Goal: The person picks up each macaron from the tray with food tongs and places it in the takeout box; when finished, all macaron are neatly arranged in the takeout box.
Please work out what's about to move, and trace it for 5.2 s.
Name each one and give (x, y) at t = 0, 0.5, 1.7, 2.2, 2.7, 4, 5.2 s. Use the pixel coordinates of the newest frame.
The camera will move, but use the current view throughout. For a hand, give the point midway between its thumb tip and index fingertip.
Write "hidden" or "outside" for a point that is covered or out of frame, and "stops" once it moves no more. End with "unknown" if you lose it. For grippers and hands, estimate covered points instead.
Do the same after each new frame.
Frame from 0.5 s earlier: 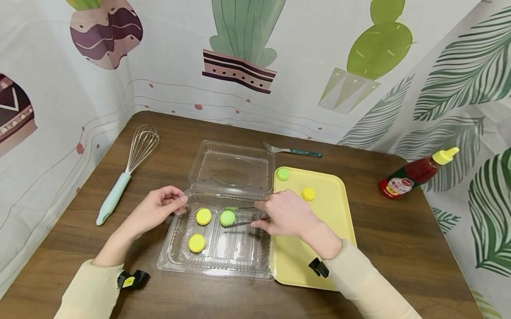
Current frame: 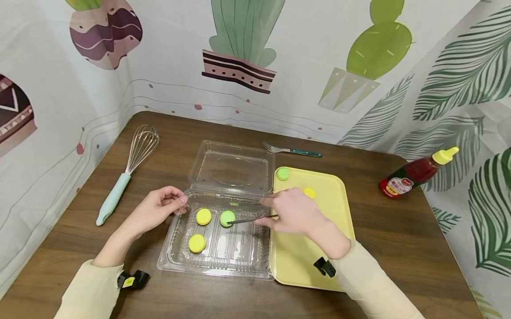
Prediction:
metal food tongs: (254, 213) (269, 203) (320, 189) (326, 194) stops
right hand: (260, 215) (274, 208) (328, 199) (332, 199) (335, 202) (336, 204) (335, 200)

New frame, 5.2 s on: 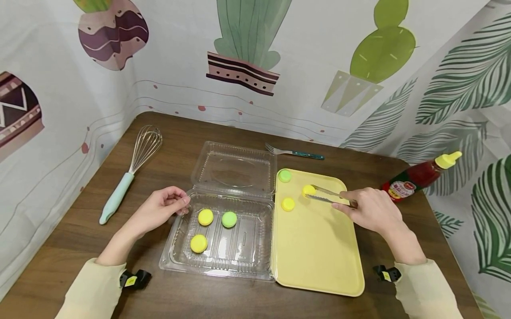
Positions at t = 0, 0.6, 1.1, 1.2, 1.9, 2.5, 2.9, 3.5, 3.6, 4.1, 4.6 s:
metal food tongs: (330, 197) (322, 195) (307, 198) (303, 199) (277, 214) (260, 226) (251, 234) (247, 240) stops
yellow macaron: (309, 191) (298, 190) (282, 194) (277, 195) (250, 214) (234, 229) (228, 237) (225, 244) stops
right hand: (337, 202) (330, 202) (316, 203) (312, 203) (285, 219) (267, 229) (262, 238) (259, 243) stops

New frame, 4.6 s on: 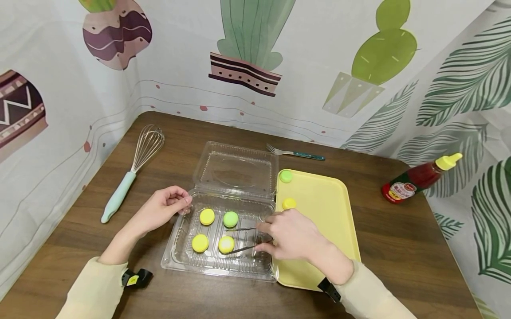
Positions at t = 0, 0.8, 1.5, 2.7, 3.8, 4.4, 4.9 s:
metal food tongs: (248, 238) (264, 220) (298, 196) (312, 202) stops
right hand: (259, 242) (272, 222) (302, 201) (318, 207) (319, 213) stops

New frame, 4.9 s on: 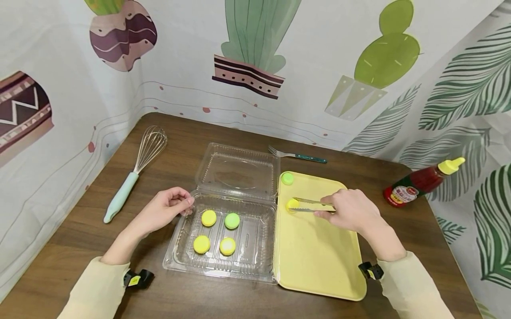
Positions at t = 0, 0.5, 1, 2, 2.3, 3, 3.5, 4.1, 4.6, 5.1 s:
metal food tongs: (314, 206) (320, 201) (317, 200) (289, 210) (283, 213) (274, 220) stops
yellow macaron: (293, 205) (297, 199) (293, 197) (264, 210) (260, 214) (254, 222) stops
right hand: (322, 215) (327, 210) (327, 209) (296, 215) (295, 222) (288, 229) stops

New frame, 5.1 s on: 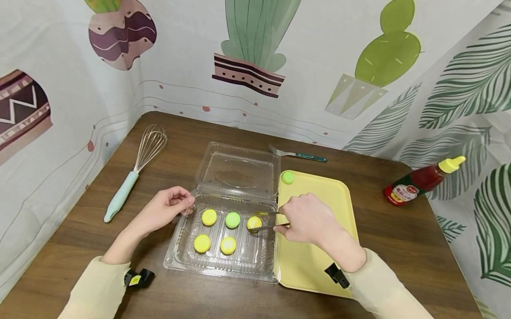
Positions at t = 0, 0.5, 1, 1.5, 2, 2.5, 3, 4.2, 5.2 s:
metal food tongs: (272, 221) (273, 221) (277, 217) (291, 205) (305, 187) (311, 177) stops
right hand: (286, 228) (282, 226) (282, 221) (293, 210) (309, 194) (316, 180) stops

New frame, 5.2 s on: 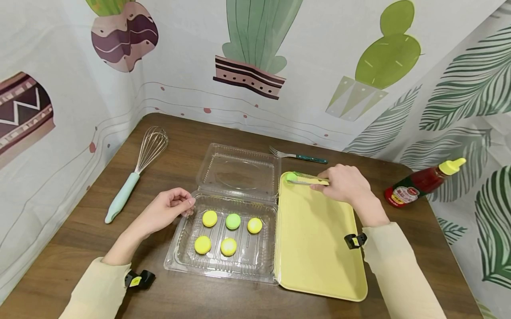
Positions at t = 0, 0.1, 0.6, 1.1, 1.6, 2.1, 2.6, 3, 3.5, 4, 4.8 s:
metal food tongs: (311, 180) (312, 180) (315, 181) (311, 188) (300, 200) (285, 218) (278, 232) (272, 241) (271, 245) stops
green macaron: (291, 178) (292, 178) (295, 179) (287, 185) (274, 198) (260, 218) (254, 235) (252, 244) (252, 249) stops
right hand: (316, 184) (317, 184) (321, 187) (319, 196) (308, 205) (294, 224) (291, 241) (288, 248) (287, 253) stops

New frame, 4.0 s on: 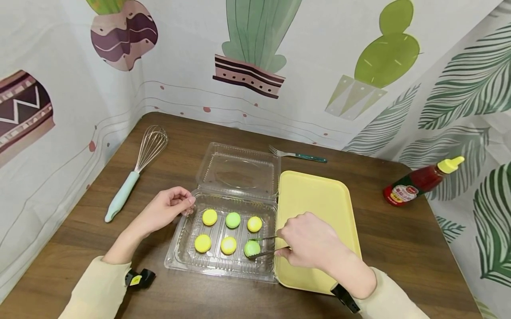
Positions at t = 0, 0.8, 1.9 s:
metal food tongs: (270, 245) (270, 245) (300, 220)
right hand: (286, 253) (283, 253) (305, 227)

